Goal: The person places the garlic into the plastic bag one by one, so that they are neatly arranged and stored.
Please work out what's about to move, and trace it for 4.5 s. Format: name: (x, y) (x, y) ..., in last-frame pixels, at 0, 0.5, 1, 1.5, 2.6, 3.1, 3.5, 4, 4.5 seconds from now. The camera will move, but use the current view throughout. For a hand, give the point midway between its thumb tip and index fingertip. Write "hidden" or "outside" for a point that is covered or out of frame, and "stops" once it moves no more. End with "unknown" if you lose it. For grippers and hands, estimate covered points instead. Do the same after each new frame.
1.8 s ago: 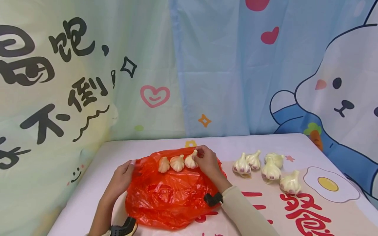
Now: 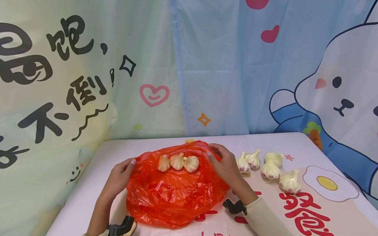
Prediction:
white garlic bulb: (243, 165) (243, 165) (243, 165) (237, 168) (235, 167) (235, 168) (235, 168) (234, 166) (233, 153)
right hand: (212, 148) (235, 142) (240, 146) (236, 151) (233, 156) (233, 156) (233, 156) (232, 154) (235, 143)

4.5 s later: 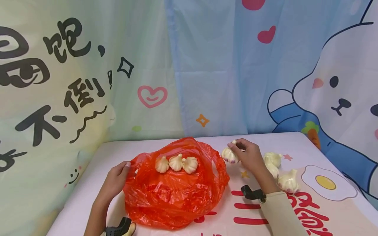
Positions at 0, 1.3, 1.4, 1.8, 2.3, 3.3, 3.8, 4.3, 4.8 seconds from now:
white garlic bulb: (230, 154) (195, 155) (191, 157) (174, 166) (162, 173) (160, 178) stops
right hand: (233, 144) (199, 146) (193, 147) (177, 156) (165, 163) (164, 168) (164, 166) (165, 161) (175, 152)

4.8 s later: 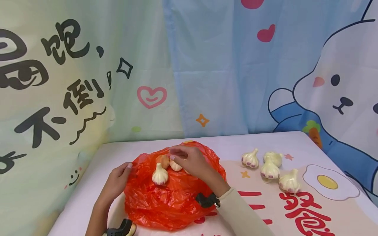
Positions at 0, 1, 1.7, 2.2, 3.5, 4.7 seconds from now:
white garlic bulb: (250, 159) (250, 159) (250, 159) (245, 159) (231, 150) (195, 156)
right hand: (175, 153) (233, 137) (256, 137) (250, 145) (238, 137) (202, 142)

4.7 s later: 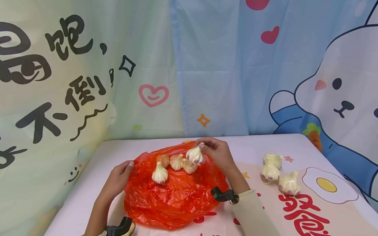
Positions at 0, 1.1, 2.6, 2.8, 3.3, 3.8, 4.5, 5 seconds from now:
white garlic bulb: (196, 155) (176, 171) (175, 176) stops
right hand: (203, 142) (180, 158) (178, 162) (180, 158) (188, 161) (206, 164) (225, 173) (246, 179)

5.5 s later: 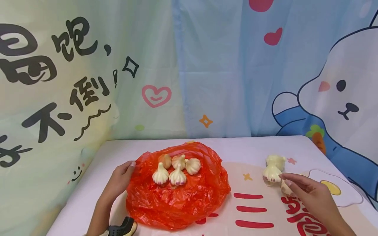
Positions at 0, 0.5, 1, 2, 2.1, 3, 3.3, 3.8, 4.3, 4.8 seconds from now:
white garlic bulb: (286, 187) (286, 187) (286, 187) (291, 191) (290, 191) (279, 181) (270, 180) (254, 176) (237, 170) (216, 170)
right hand: (285, 176) (312, 171) (300, 174) (292, 179) (292, 178) (283, 170) (274, 169) (258, 165) (243, 162) (224, 161)

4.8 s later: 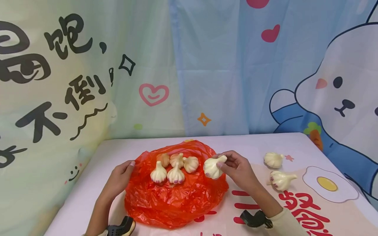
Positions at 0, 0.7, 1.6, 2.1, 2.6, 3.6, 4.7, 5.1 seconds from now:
white garlic bulb: (213, 168) (194, 170) (189, 172) stops
right hand: (221, 159) (200, 160) (194, 163) (194, 164) (197, 158) (213, 161) (287, 161) (302, 165)

